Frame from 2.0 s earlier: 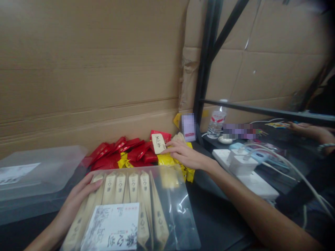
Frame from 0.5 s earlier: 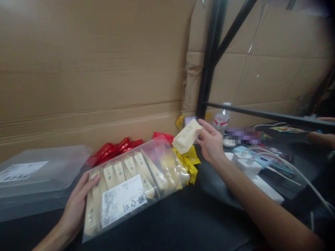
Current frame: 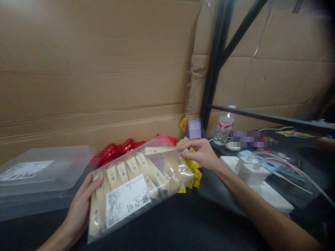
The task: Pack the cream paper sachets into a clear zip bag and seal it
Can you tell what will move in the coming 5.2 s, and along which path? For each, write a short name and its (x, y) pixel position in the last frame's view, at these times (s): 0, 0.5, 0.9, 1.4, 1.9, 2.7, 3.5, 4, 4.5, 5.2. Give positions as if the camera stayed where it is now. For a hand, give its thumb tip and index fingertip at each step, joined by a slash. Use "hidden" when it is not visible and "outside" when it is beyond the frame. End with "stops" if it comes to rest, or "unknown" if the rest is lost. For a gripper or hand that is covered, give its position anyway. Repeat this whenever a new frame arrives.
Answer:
clear zip bag with white label: (137, 187) (136, 188) (136, 194) (141, 203) (139, 202) (137, 192) (139, 190) (139, 189) (139, 190) (140, 192)
cream paper sachet: (161, 151) (158, 165) (160, 175) (165, 190) (166, 191) (160, 173) hidden hidden hidden hidden
cream paper sachet: (183, 143) (183, 143) (183, 143) (183, 143) (181, 143) (192, 141) (177, 170) (173, 173) (173, 175) (175, 175)
right hand: (178, 155)/(178, 150) (180, 186)/(169, 172) (190, 138)/(188, 138) (183, 150)/(184, 147) (184, 147)/(184, 142) (202, 129)/(201, 126) (186, 151)/(180, 149) (174, 159)/(177, 152) (174, 157)/(170, 147) (178, 154)/(175, 151)

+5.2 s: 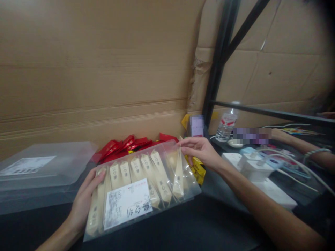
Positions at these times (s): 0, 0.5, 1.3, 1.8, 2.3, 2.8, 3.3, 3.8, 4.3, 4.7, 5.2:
clear zip bag with white label: (141, 188) (141, 187) (139, 193) (139, 192) (138, 184) (138, 182) (136, 183) (138, 183) (142, 187) (140, 189) (135, 182)
cream paper sachet: (178, 172) (173, 172) (173, 183) (174, 184) (169, 168) (167, 166) (167, 166) (168, 167) (173, 175) (173, 177) hidden
cream paper sachet: hidden hidden (182, 143) (184, 140) (190, 132) (187, 136) (190, 129) (203, 143) (185, 163) (174, 165) (163, 151)
left hand: (112, 174)/(106, 168) (112, 175)/(106, 170) (113, 176)/(107, 170) (113, 174)/(109, 169) (107, 176)/(105, 169) (108, 175)/(104, 167) (108, 175)/(105, 168) (107, 176)/(104, 167) (113, 176)/(107, 171) (113, 174)/(107, 171) (105, 176)/(107, 170)
right hand: (181, 151)/(177, 147) (172, 161)/(170, 148) (184, 144)/(183, 151) (186, 143)/(185, 142) (199, 129)/(199, 120) (195, 132)/(191, 129) (203, 134)/(189, 123) (197, 132)/(193, 138) (177, 159)/(176, 157) (173, 165)/(167, 161) (192, 180)/(170, 156)

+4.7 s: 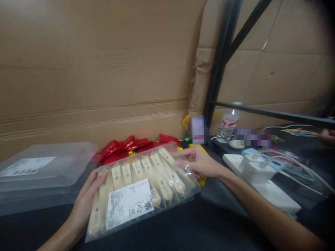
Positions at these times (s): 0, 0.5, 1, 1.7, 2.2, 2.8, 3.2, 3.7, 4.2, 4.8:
clear zip bag with white label: (141, 190) (136, 183) (136, 179) (137, 180) (136, 181) (136, 180) (145, 182) (148, 183) (158, 148) (146, 167)
cream paper sachet: (175, 166) (165, 152) (161, 147) (166, 146) (168, 145) hidden hidden hidden hidden hidden
left hand: (114, 175)/(108, 172) (106, 176)/(108, 170) (107, 175)/(110, 168) (107, 175)/(109, 167) (107, 176)/(110, 170) (107, 176)/(109, 169) (110, 174)/(107, 168) (111, 173)/(109, 165) (93, 169)/(100, 164) (89, 169)/(108, 163)
right hand: (175, 166)/(169, 162) (193, 181)/(171, 157) (173, 175)/(172, 163) (179, 156)/(180, 153) (177, 158)/(179, 150) (191, 154)/(175, 162) (191, 142)/(171, 151) (180, 161)/(169, 149) (187, 144)/(179, 137) (181, 153)/(172, 144)

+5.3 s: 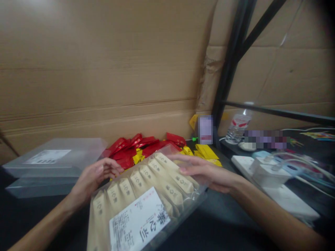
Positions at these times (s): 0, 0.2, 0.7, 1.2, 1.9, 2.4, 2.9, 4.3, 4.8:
clear zip bag with white label: (144, 202) (149, 207) (141, 216) (138, 216) (154, 224) (157, 218) (187, 192) (159, 173) (159, 173)
left hand: (106, 167)/(118, 170) (118, 202)/(127, 177) (118, 200)/(128, 183) (123, 189)/(129, 180) outside/(166, 178) (130, 217)/(150, 159) (160, 171)/(150, 130) unknown
right hand: (180, 173)/(165, 158) (183, 175)/(167, 161) (189, 195)/(167, 184) (184, 189)/(170, 183) (190, 182)/(180, 188) (199, 173)/(185, 164) (170, 143)/(164, 148) (185, 136)/(175, 136) (189, 132)/(180, 122)

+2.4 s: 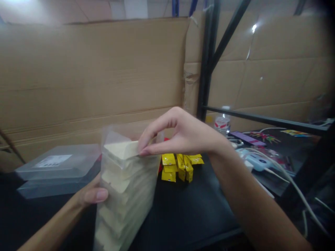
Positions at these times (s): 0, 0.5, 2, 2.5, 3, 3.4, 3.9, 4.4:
clear zip bag with white label: (127, 190) (152, 176) (135, 165) stops
left hand: (112, 191)/(133, 157) (135, 163)/(130, 135) unknown
right hand: (145, 158)/(142, 155) (142, 144)/(139, 148) (151, 139)/(150, 139) (154, 135)/(154, 129) (154, 151)/(148, 134) (149, 145)/(149, 122) (150, 151)/(153, 142) (147, 140)/(150, 142)

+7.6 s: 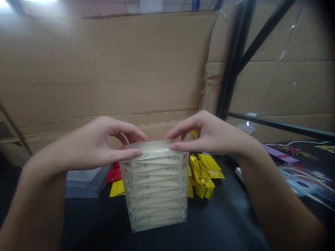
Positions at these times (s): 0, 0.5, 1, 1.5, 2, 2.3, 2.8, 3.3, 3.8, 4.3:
left hand: (143, 154)/(145, 144) (143, 157)/(148, 146) (144, 155)/(148, 149) (143, 152)/(148, 149) (144, 151)/(150, 147) (146, 150)/(147, 149) (146, 148)/(146, 151) (146, 150)/(146, 154) (144, 153)/(148, 152) (145, 153)/(150, 150)
right hand: (173, 151)/(165, 144) (173, 154)/(163, 145) (173, 150)/(165, 147) (173, 151)/(164, 147) (171, 149)/(163, 144) stops

